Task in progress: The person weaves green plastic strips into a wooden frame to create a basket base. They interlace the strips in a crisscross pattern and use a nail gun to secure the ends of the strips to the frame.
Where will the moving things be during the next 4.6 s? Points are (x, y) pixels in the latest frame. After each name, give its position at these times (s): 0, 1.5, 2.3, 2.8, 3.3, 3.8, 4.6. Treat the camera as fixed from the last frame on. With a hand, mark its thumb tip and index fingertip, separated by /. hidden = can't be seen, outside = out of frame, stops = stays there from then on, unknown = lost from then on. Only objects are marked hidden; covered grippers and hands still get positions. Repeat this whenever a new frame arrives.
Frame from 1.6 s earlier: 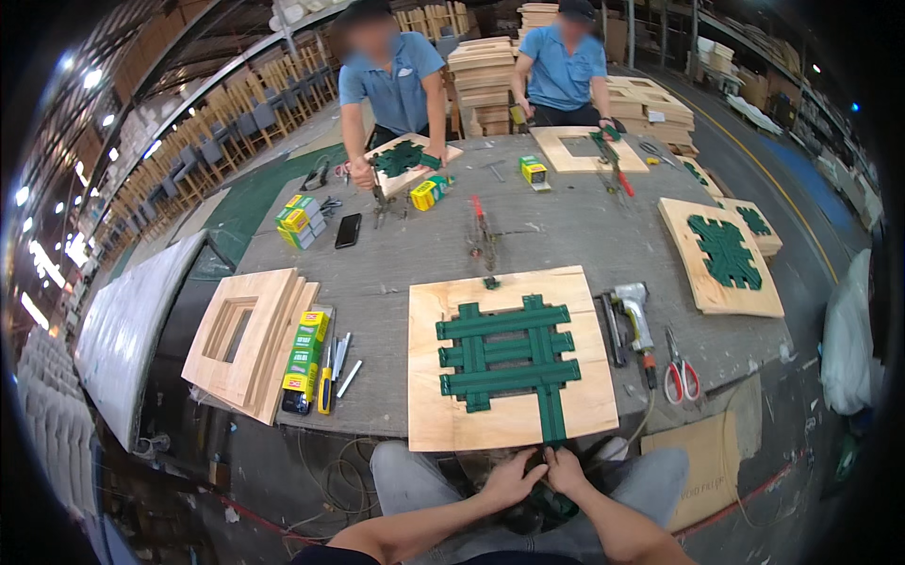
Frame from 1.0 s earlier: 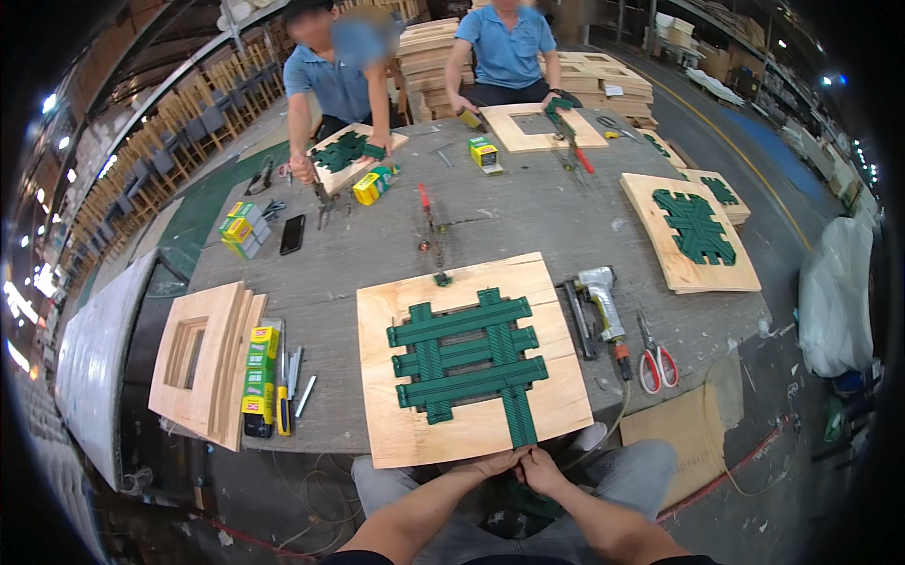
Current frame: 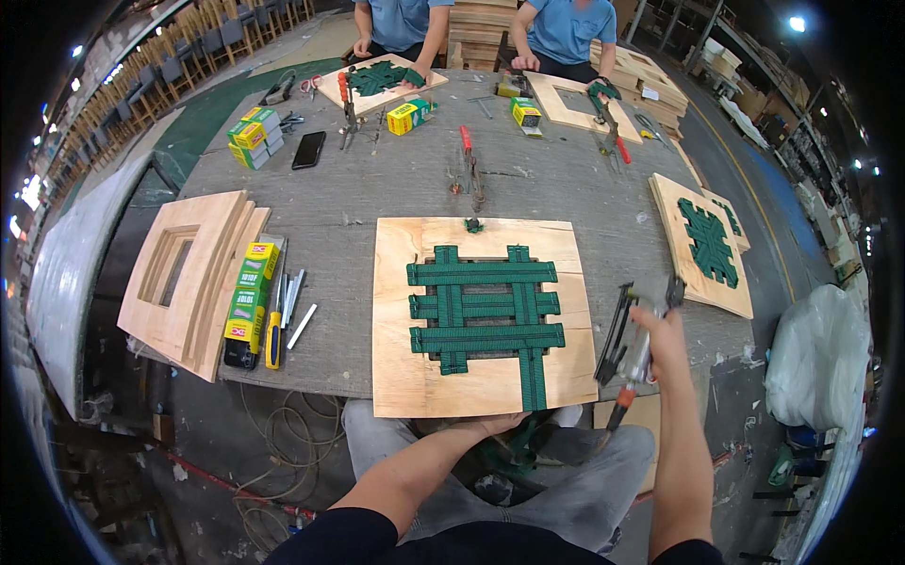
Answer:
silver pneumatic nail gun: (639, 333) (557, 407) (582, 423) (574, 403) (567, 403) (565, 403) (629, 328)
long green webbing strip: (533, 387) (541, 389) (525, 381) (516, 389) (513, 392) (510, 395) (509, 423)
left hand: (519, 402)/(531, 386) (529, 403)/(522, 385) (540, 347)/(540, 359) (537, 326)/(535, 336) (540, 327)/(538, 337) (538, 328)/(535, 337) (544, 369)/(540, 363)
right hand: (641, 324)/(650, 322) (540, 398)/(547, 397) (567, 403)/(575, 400) (553, 389)/(562, 387) (547, 388)/(555, 386) (549, 389)/(555, 385) (626, 311)/(635, 318)

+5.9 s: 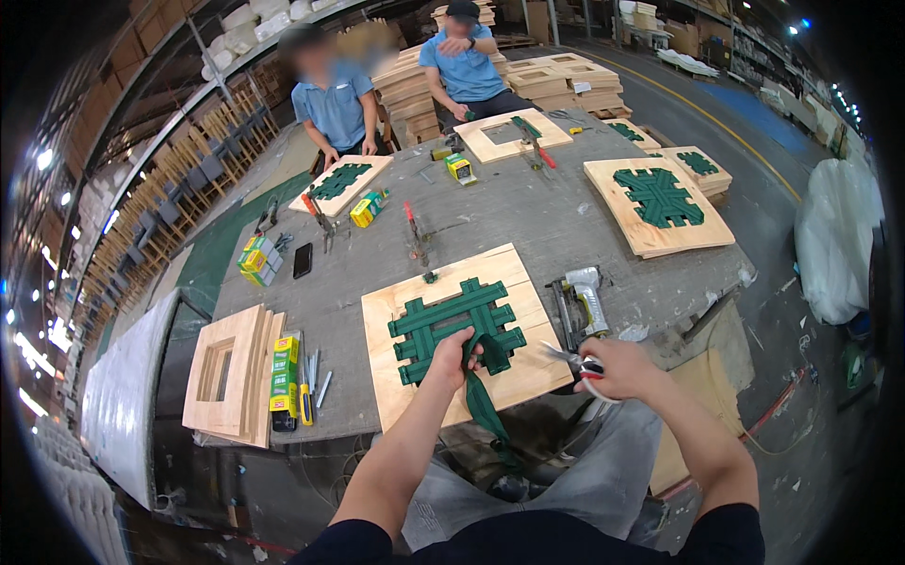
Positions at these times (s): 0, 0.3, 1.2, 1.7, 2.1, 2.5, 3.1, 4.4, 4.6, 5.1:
red-handled scissors: (578, 364) (548, 367) (568, 344) (636, 307) stops
long green webbing strip: (479, 397) (485, 402) (462, 414) (399, 434) (421, 427) (464, 432) (466, 427) (457, 365) (457, 349) (467, 333)
left hand: (470, 328)/(475, 338) (479, 338)/(483, 349) (460, 404)/(467, 405) (399, 432)/(401, 427) (429, 433)/(426, 433) (465, 442)/(467, 437) (438, 396)/(439, 395) (471, 338)/(465, 340) (464, 333)/(462, 331) (460, 321)/(458, 324)
right hand: (580, 385)/(590, 353) (549, 381)/(547, 353) (561, 352)/(571, 335) (591, 341)/(595, 325) (551, 396)/(556, 379) (478, 472)/(471, 456) (487, 467)/(490, 464) (478, 326)/(460, 338) (486, 320)/(463, 335) (477, 318)/(458, 329)

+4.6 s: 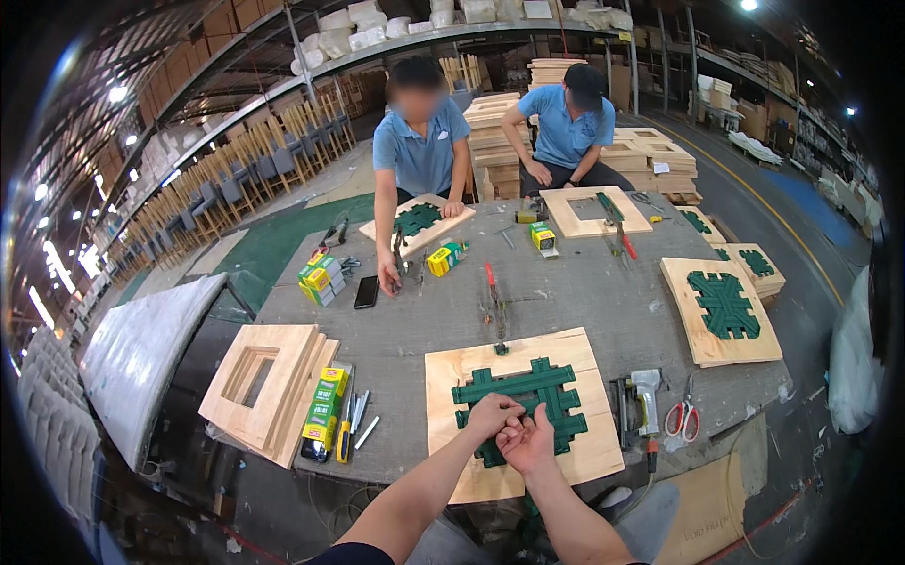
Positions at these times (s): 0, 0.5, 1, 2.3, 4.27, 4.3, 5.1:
long green webbing strip: (512, 424) (524, 409) (525, 420) (523, 449) (532, 446) stops
left hand: (522, 408)/(518, 405) (519, 396)/(516, 398) (509, 366)/(511, 360) (507, 396)/(506, 399) (524, 393)/(515, 371) stops
right hand: (547, 402)/(523, 413) (538, 397)/(518, 405) (516, 456)/(515, 448) (523, 397)/(525, 388) (518, 368)/(522, 364) stops

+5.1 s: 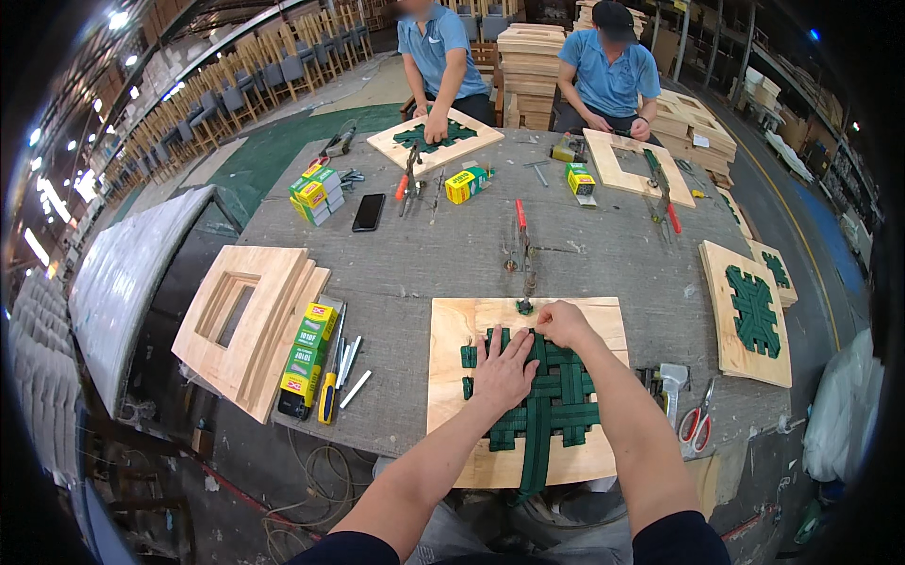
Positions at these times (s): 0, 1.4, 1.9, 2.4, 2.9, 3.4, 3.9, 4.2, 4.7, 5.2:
silver pneumatic nail gun: (670, 387) (661, 394) (682, 397) (578, 356) (563, 348) (556, 347) (551, 350) (556, 351) (572, 353) (657, 386)
long green webbing strip: (537, 424) (537, 417) (538, 420) (544, 423) (545, 424) (543, 425) (545, 431) (546, 431) (548, 430) (533, 443)
left hand: (536, 360)/(529, 333) (537, 360)/(530, 331) (534, 357)/(531, 330) (538, 355)/(536, 331) (538, 356)/(535, 331) (530, 353)/(527, 340) (528, 355)/(525, 343) (529, 355)/(526, 343) (531, 356)/(527, 345) (498, 443)/(504, 443)
right hand: (535, 329)/(540, 326) (656, 402)/(670, 400) (675, 382)/(682, 376) (561, 333)/(567, 336) (541, 327)/(548, 332) (536, 327)/(544, 330) (530, 333)/(541, 336) (534, 333)/(545, 336) (551, 335)/(560, 336) (662, 356)/(655, 367)

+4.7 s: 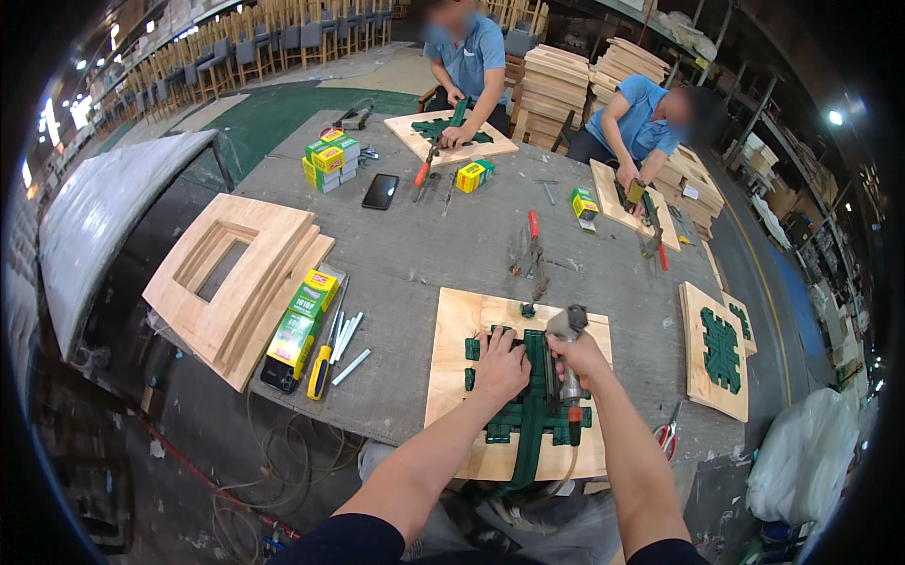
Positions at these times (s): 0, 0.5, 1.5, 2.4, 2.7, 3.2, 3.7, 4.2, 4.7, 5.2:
silver pneumatic nail gun: (566, 356) (627, 398) (642, 391) stops
long green webbing strip: (532, 427) (522, 437) (530, 493) (518, 466) (515, 465) (522, 470) (525, 476) (521, 476) (521, 482) (523, 459)
left hand: (524, 354)/(520, 344) (490, 434)/(492, 435) (525, 550)/(515, 558) (503, 472)/(538, 444) (503, 470)/(537, 442) (502, 464)/(542, 446) (505, 464)/(544, 449) (500, 464)/(541, 450) (500, 468)/(539, 453) (507, 524)/(528, 510)
right hand: (548, 336)/(553, 339) (636, 372)/(628, 381) (531, 431)/(510, 436) (510, 467)/(498, 481) (509, 474)/(498, 488) (517, 486)/(505, 496) (521, 491)/(508, 501) (519, 494)/(507, 505) (517, 497)/(507, 508) (505, 481)/(498, 489)

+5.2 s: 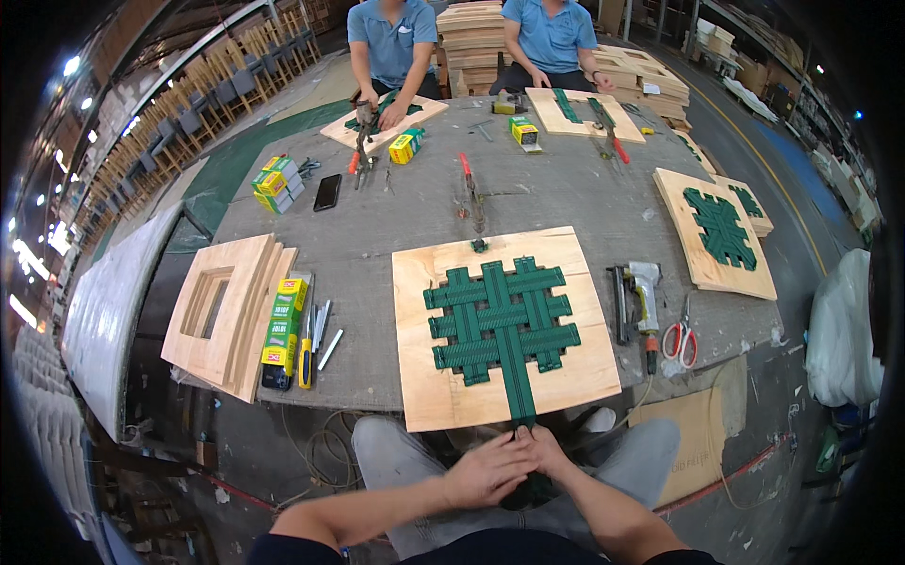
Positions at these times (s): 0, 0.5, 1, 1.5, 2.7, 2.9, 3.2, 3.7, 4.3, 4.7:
silver pneumatic nail gun: (641, 297) (641, 297) (641, 297) (661, 298) (549, 402) (546, 404) (535, 410) (577, 415) (557, 399) (551, 397)
long green webbing strip: (520, 398) (509, 394) (510, 393) (538, 390) (534, 395) (533, 394) (532, 389) (525, 399) (497, 395) (497, 398)
left hand: (518, 472)/(536, 453) (521, 422)/(521, 416) (521, 416)/(517, 401) (526, 414)/(522, 393) (528, 412)/(524, 393) (531, 413)/(526, 395) (532, 413)/(527, 399) (535, 426)/(539, 428) (505, 323)/(518, 339) (509, 325)/(521, 338)
right hand: (518, 428)/(515, 438) (511, 424)/(507, 432) (530, 443)/(531, 442) (641, 301)/(649, 293) (532, 399)/(538, 397) (528, 401)/(533, 398) (516, 405)/(524, 405) (558, 407)/(564, 402) (536, 391)/(545, 385) (527, 393)/(538, 390)

